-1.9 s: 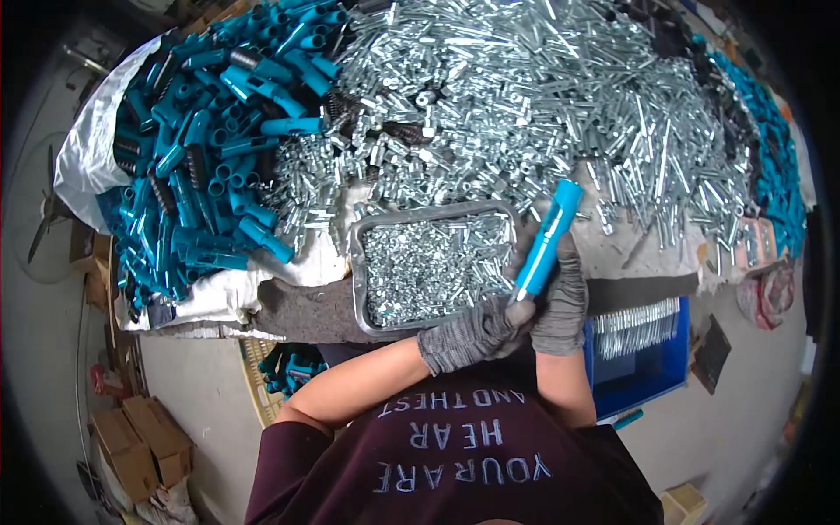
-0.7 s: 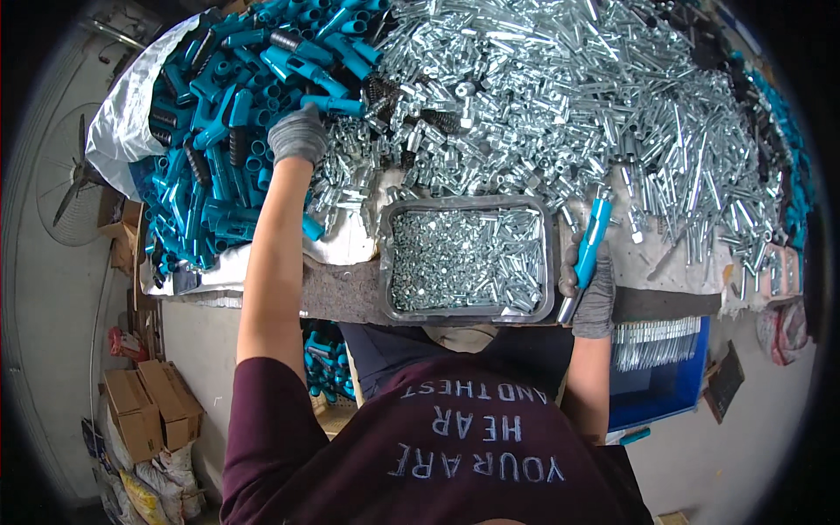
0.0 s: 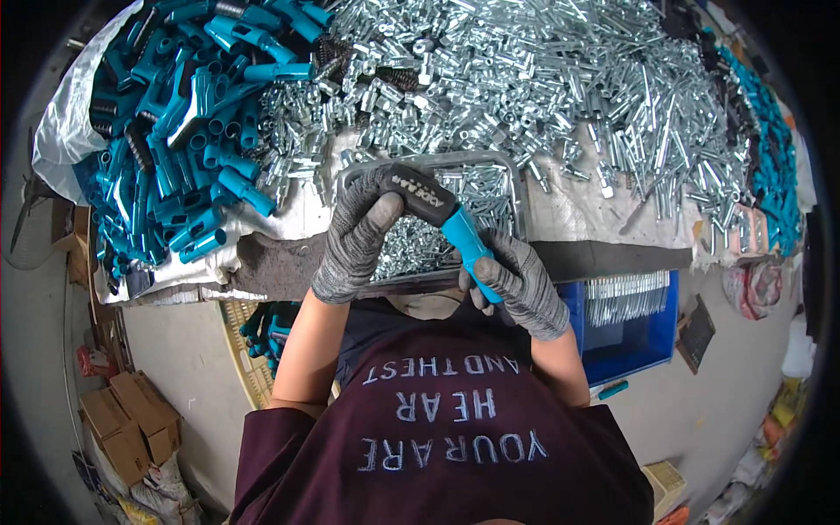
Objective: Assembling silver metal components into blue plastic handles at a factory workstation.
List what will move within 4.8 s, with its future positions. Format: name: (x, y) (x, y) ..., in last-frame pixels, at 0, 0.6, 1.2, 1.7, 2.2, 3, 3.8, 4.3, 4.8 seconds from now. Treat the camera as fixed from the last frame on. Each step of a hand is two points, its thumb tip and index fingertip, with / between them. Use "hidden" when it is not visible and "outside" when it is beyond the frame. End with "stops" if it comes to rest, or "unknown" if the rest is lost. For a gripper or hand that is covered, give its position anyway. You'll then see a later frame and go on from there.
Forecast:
blue plastic sleeve with metal tube: (472, 252) (485, 277) (503, 258) (505, 268) (515, 266) (489, 255) (476, 262) (472, 265) (495, 258)
black grip sleeve with white lettering: (421, 193) (476, 218) (505, 208) (502, 214) (516, 207) (483, 199) (469, 205) (468, 216) (466, 223)
blue pistol-shaped handle: hidden hidden hidden hidden hidden hidden hidden (273, 63) (379, 124)
left hand: (392, 196)/(409, 172) (465, 227)/(468, 184) (411, 71)/(416, 68) (403, 73)/(410, 70) (370, 51)/(359, 43) (434, 117)/(438, 107) (353, 91)/(339, 87) (272, 98)/(251, 76) (357, 141)/(351, 113)
right hand: (482, 259)/(463, 254) (486, 241)/(462, 225) (511, 218)/(490, 210) (515, 227)/(483, 216) (533, 221)/(490, 215) (489, 218)/(486, 183) (463, 229)/(467, 220) (465, 233)/(464, 221) (459, 244)/(473, 208)

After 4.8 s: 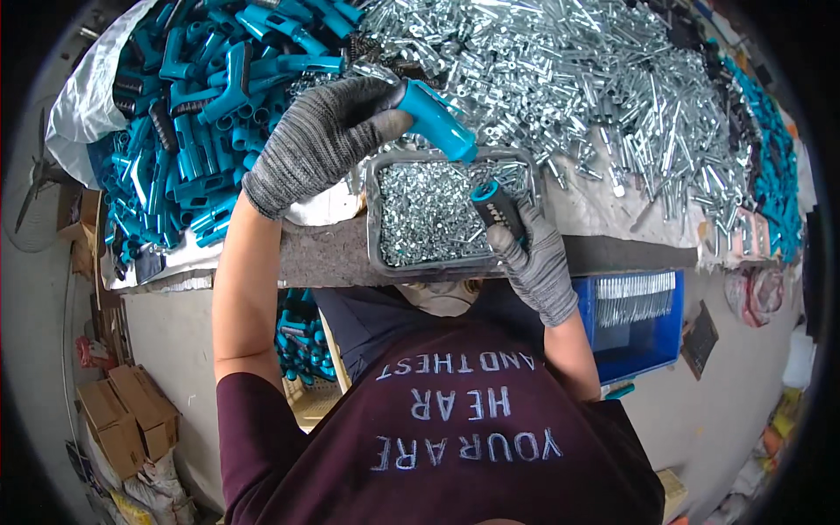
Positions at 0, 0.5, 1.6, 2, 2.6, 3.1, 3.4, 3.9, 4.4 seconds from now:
blue plastic sleeve with metal tube: (522, 244) (512, 252) (531, 259) (488, 308) (512, 298) (534, 289) (605, 248) (604, 232) (592, 234)
black grip sleeve with white lettering: (496, 210) (487, 222) (518, 210) (457, 271) (464, 248) (539, 227) (636, 204) (642, 256) (638, 242)
blue pistol-shaped handle: (423, 110) (435, 150) (481, 119) (395, 194) (418, 180) (546, 128) (666, 141) (690, 274) (692, 239)
small silver threaded fitting: hidden hidden hidden hidden hidden hidden hidden (526, 191) (501, 220)
left hand: (404, 122)/(395, 99) (423, 165)/(414, 137) (412, 60)/(464, 77) (426, 80)/(461, 84) (422, 90)/(450, 100) (490, 46)/(493, 78) (512, 129)/(495, 109) (511, 193)/(507, 177) (497, 215)/(484, 241)
right hand: (492, 227)/(501, 198) (474, 240)/(489, 219) (535, 232)/(490, 243) (480, 283)/(447, 273) (466, 274)/(469, 236) (538, 263)/(491, 254) (615, 231)/(589, 220) (579, 224)/(570, 199) (558, 235)/(549, 207)

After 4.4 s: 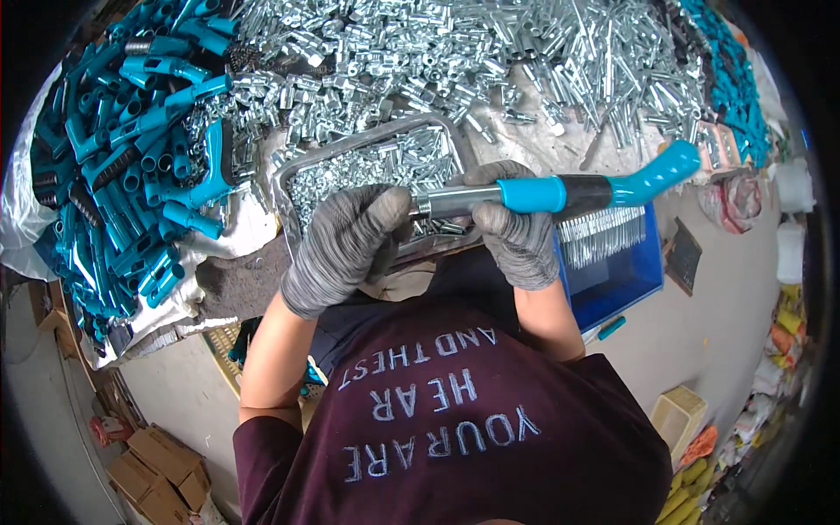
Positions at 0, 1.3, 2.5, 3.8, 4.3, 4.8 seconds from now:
blue plastic sleeve with metal tube: (525, 196) (524, 193) (512, 207) (428, 262) hidden hidden
blue pistol-shaped handle: (652, 179) (650, 168) (653, 148) (452, 288) hidden hidden
small silver threaded fitting: (413, 206) (385, 220) (411, 244) hidden hidden hidden
left hand: (404, 204)/(403, 232) (413, 231)/(405, 196) (442, 281)/(429, 233) (386, 253)/(354, 223) (345, 259)/(333, 241) (430, 266)/(429, 249)
right hand: (480, 210)/(470, 174) (480, 199)/(474, 176) (466, 221)/(468, 205) (415, 267)/(416, 249) (374, 285)/(376, 267) (399, 288)/(402, 269)

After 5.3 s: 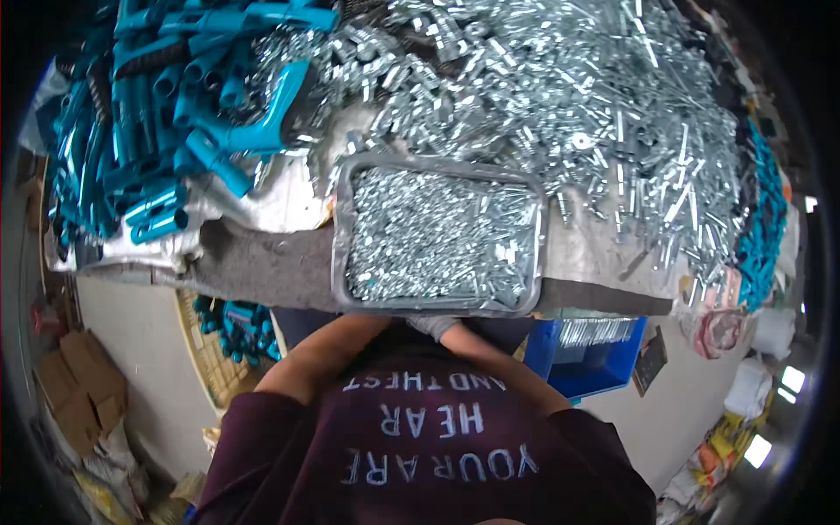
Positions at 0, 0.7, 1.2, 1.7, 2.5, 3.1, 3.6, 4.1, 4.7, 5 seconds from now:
blue pistol-shaped handle: hidden (357, 359) (180, 333) hidden hidden hidden hidden hidden hidden hidden
slim silver valve stem: hidden hidden hidden hidden (482, 249) (451, 266) (432, 281) (386, 309) hidden hidden
silver metal tube: hidden hidden hidden hidden hidden (629, 117) (508, 282) (440, 305) (456, 315) (458, 331)
left hand: (441, 310)/(445, 280) (367, 368)/(355, 349) (194, 330)/(187, 322) (267, 315)/(267, 311) (457, 280)/(445, 249) (428, 292)/(415, 267) (419, 298)/(407, 262) (423, 334)/(397, 283) (452, 342)/(444, 287) (461, 355)/(456, 319)

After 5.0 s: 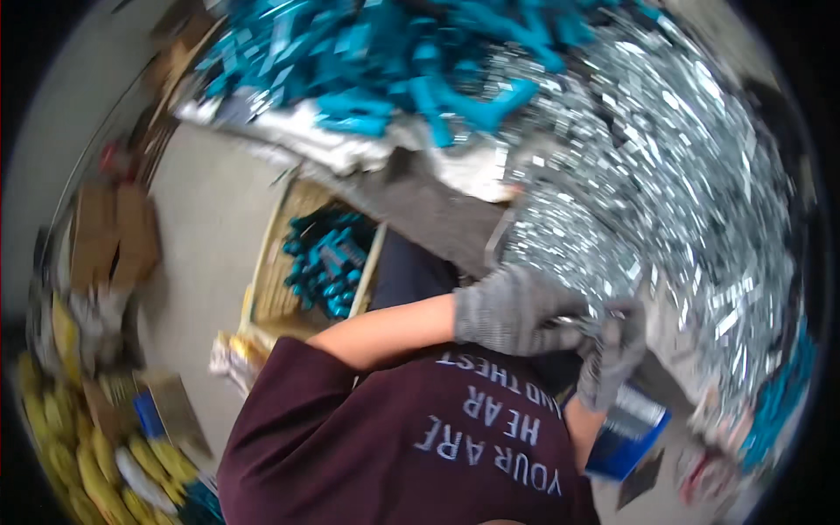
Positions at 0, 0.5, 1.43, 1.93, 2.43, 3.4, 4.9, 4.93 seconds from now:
silver metal tube: (577, 322) (515, 308) (412, 284) (403, 289) (410, 282) (393, 320) (373, 315) (377, 316)
white and yellow woven sack: (239, 358) (239, 358) (239, 358) (243, 362) (237, 365) (281, 371) hidden hidden
left hand: (576, 338)/(577, 313) (497, 280)/(493, 251) (287, 354)/(285, 355) (290, 353)/(286, 354) (227, 364)/(217, 363) (304, 379)/(291, 371) unknown
right hand: (611, 316)/(609, 302) (556, 272)/(546, 253) (408, 261)/(424, 256) (397, 269)/(416, 263) (416, 257)/(420, 256) (391, 302)/(399, 296) (380, 305)/(391, 299) (384, 304)/(396, 298)

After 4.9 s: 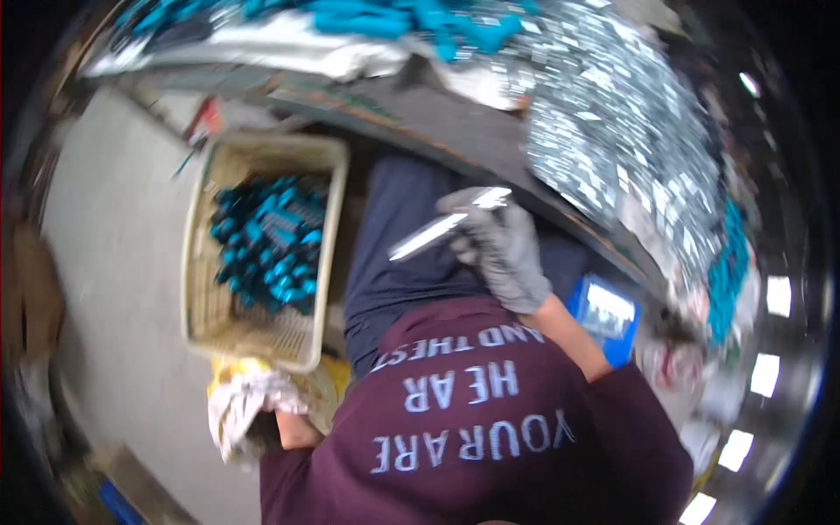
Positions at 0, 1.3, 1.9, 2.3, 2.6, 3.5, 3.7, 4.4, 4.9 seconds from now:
silver metal tube: (442, 228) (467, 204) (480, 195) (483, 199) (480, 202) (493, 203) (495, 207) (564, 238) (609, 232)
tangled bunch of dark springs: hidden hidden (263, 452) (268, 461) (264, 454) (268, 490) (250, 490) hidden (621, 65)
right hand: (471, 200)/(452, 207) (501, 174)/(477, 176) (513, 167)/(486, 166) (518, 169)/(489, 168) (515, 172)/(486, 170) (532, 175)/(501, 175) (532, 176)/(501, 177) (595, 214)/(559, 213) (628, 225)/(605, 222)

